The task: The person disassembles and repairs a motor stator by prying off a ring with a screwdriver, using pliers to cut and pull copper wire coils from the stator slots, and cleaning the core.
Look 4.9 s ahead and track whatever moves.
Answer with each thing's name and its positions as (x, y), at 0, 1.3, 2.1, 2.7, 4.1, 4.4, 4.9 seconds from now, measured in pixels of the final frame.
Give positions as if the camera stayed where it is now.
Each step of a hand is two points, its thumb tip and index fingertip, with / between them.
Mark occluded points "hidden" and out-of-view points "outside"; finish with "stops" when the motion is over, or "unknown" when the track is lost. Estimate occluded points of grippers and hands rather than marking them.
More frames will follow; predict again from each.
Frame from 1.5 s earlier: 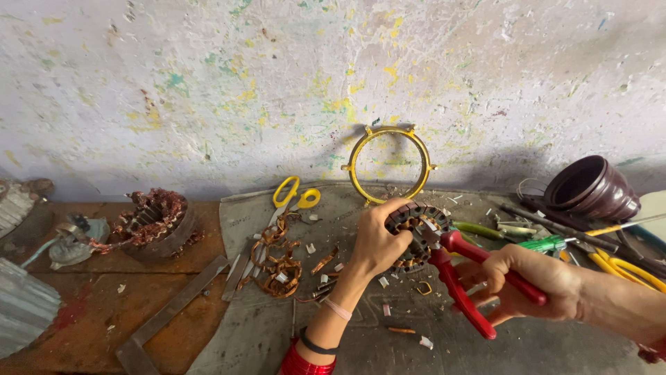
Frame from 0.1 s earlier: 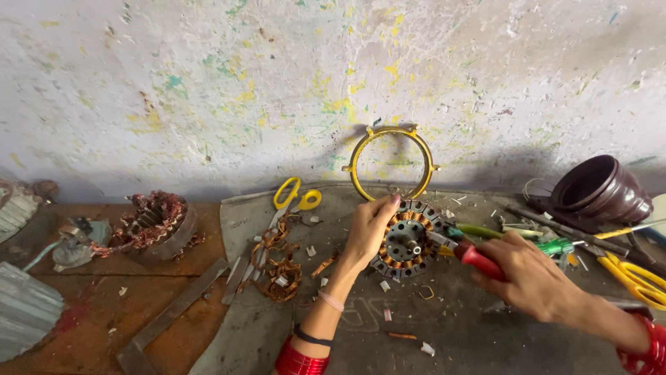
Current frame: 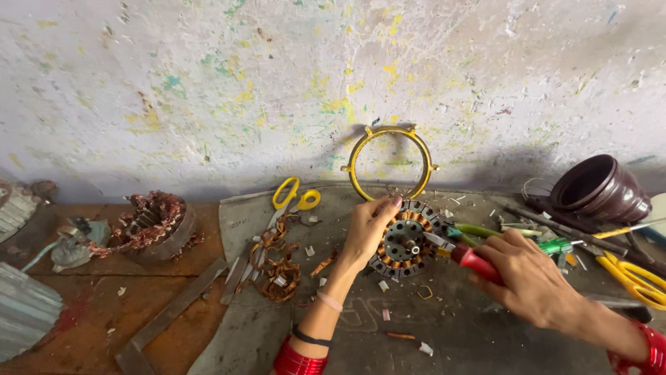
red-handled pliers: (470, 259) (468, 223) (435, 207) (424, 206) (431, 217) (449, 230) (449, 232)
left hand: (396, 200)/(393, 219) (393, 202)/(402, 209) (367, 198)/(375, 198) (361, 193)/(372, 211) (378, 200)/(381, 230) (390, 207)/(392, 234) (392, 205)/(393, 232)
right hand: (473, 280)/(473, 250) (481, 246)/(481, 196) (457, 215)/(432, 177) (431, 206)/(424, 178) (445, 232)/(434, 199) (449, 241)/(452, 201) (448, 244)/(457, 208)

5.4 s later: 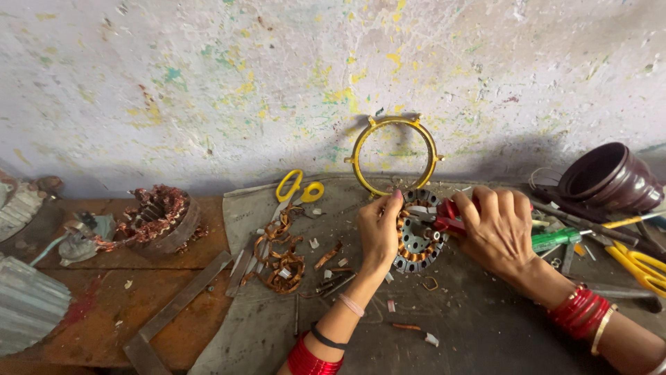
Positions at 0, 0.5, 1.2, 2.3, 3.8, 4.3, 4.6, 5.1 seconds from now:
red-handled pliers: (450, 217) (446, 219) (447, 213) (453, 215) (449, 208) (452, 211) (462, 217) (458, 202)
left hand: (396, 193)/(397, 220) (398, 192)/(403, 217) (398, 194)/(403, 216) (397, 193)/(391, 219) (407, 182)/(410, 207) (404, 193)/(409, 198) (404, 194)/(409, 199) (403, 197)/(404, 191)
right hand: (443, 225)/(457, 193) (440, 225)/(454, 204) (452, 226)/(448, 200) (456, 217)/(462, 197) (453, 221)/(453, 196) (453, 225)/(454, 198) (461, 229)/(468, 201) (474, 228)/(462, 192)

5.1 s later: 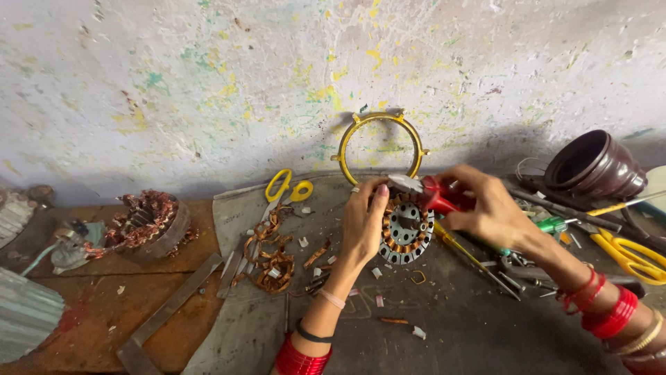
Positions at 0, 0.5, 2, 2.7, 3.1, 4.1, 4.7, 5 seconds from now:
red-handled pliers: (439, 197) (496, 176) (437, 252) (444, 210) (437, 206) (440, 222) (436, 211) (446, 214)
left hand: (383, 194)/(387, 188) (386, 196)/(396, 195) (375, 188)/(386, 196) (374, 193)/(382, 195) (372, 195)/(383, 203) (385, 196)/(382, 219) (378, 193)/(374, 210) (379, 193)/(370, 219)
right hand: (456, 222)/(443, 187) (500, 171)/(482, 172) (441, 257)/(445, 270) (456, 221)/(461, 224) (450, 216)/(453, 219) (459, 247)/(446, 236) (442, 232)/(454, 225) (439, 229)/(454, 228)

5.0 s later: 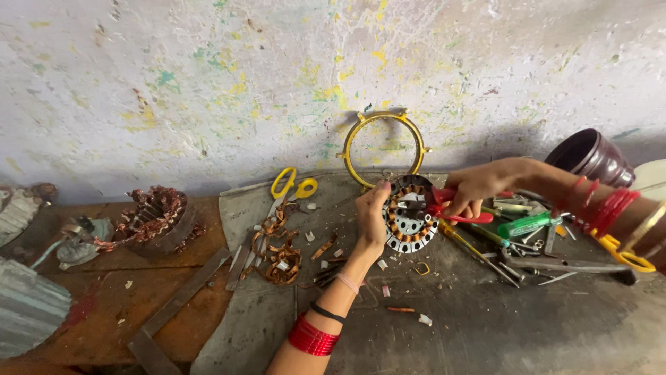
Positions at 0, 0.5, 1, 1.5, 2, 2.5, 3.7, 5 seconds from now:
red-handled pliers: (450, 205) (449, 202) (440, 209) (443, 211) (452, 200) (450, 200) (441, 210) (521, 207)
left hand: (386, 185)/(378, 211) (385, 184)/(378, 210) (388, 185)/(381, 212) (387, 186)/(379, 211) (387, 183)/(376, 211) (386, 183)/(377, 210) (389, 184)/(379, 210) (395, 186)/(402, 195)
right hand: (443, 220)/(457, 219) (452, 223)/(453, 223) (447, 215)/(455, 223) (455, 224)/(467, 224) (456, 214)/(449, 214) (457, 214)/(444, 222) (465, 216)/(467, 225) (427, 217)/(427, 204)

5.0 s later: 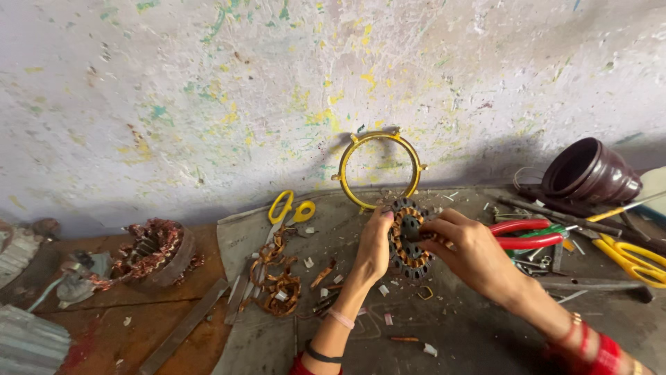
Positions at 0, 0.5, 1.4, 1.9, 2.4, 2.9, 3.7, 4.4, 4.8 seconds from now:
round motor stator with copper coils and shaft: (409, 237) (421, 234) (431, 223) (429, 221) (427, 235) (421, 240) (423, 244) (413, 243) (406, 242)
left hand: (388, 214)/(398, 221) (397, 221)/(401, 225) (414, 232)/(409, 230) (421, 234)/(407, 234) (405, 223)/(399, 218) (427, 240)/(413, 212) (418, 226)/(409, 216) (403, 219)/(404, 222) (389, 212)/(391, 231)
right hand: (422, 245)/(422, 232) (437, 218)/(431, 209) (450, 198)/(443, 196) (452, 197)/(446, 196) (448, 199)/(433, 214) (439, 207)/(424, 223) (434, 216)/(427, 229) (464, 195)/(462, 182) (450, 263)/(451, 250)

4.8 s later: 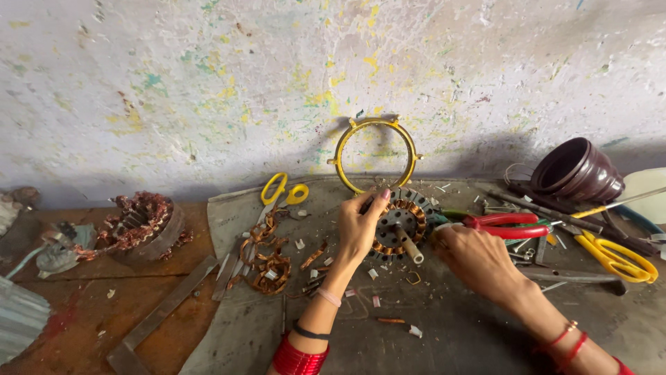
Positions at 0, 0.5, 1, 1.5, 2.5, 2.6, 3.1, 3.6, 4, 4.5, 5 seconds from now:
yellow-handled screwdriver: (456, 257) (477, 228) (472, 235) (462, 259) (442, 267) (431, 271) (394, 270) (484, 184) (456, 148) (446, 148) (417, 147)
left hand: (385, 194)/(385, 214) (376, 189)/(380, 205) (378, 190)/(379, 212) (377, 188)/(379, 211) (385, 195)/(387, 216) (385, 195)/(389, 213) (382, 194)/(385, 206) (392, 198)/(392, 200) (388, 196)/(392, 206) (397, 197)/(398, 205) (391, 197)/(384, 224)
right hand: (441, 248)/(442, 235) (474, 236)/(472, 219) (452, 232)/(452, 224) (445, 249)/(443, 236) (432, 247)/(433, 248) (420, 250)/(422, 248) (381, 269)/(389, 269) (451, 176)/(446, 187) (447, 122)/(454, 157) (420, 114)/(435, 142) (407, 105)/(408, 127)

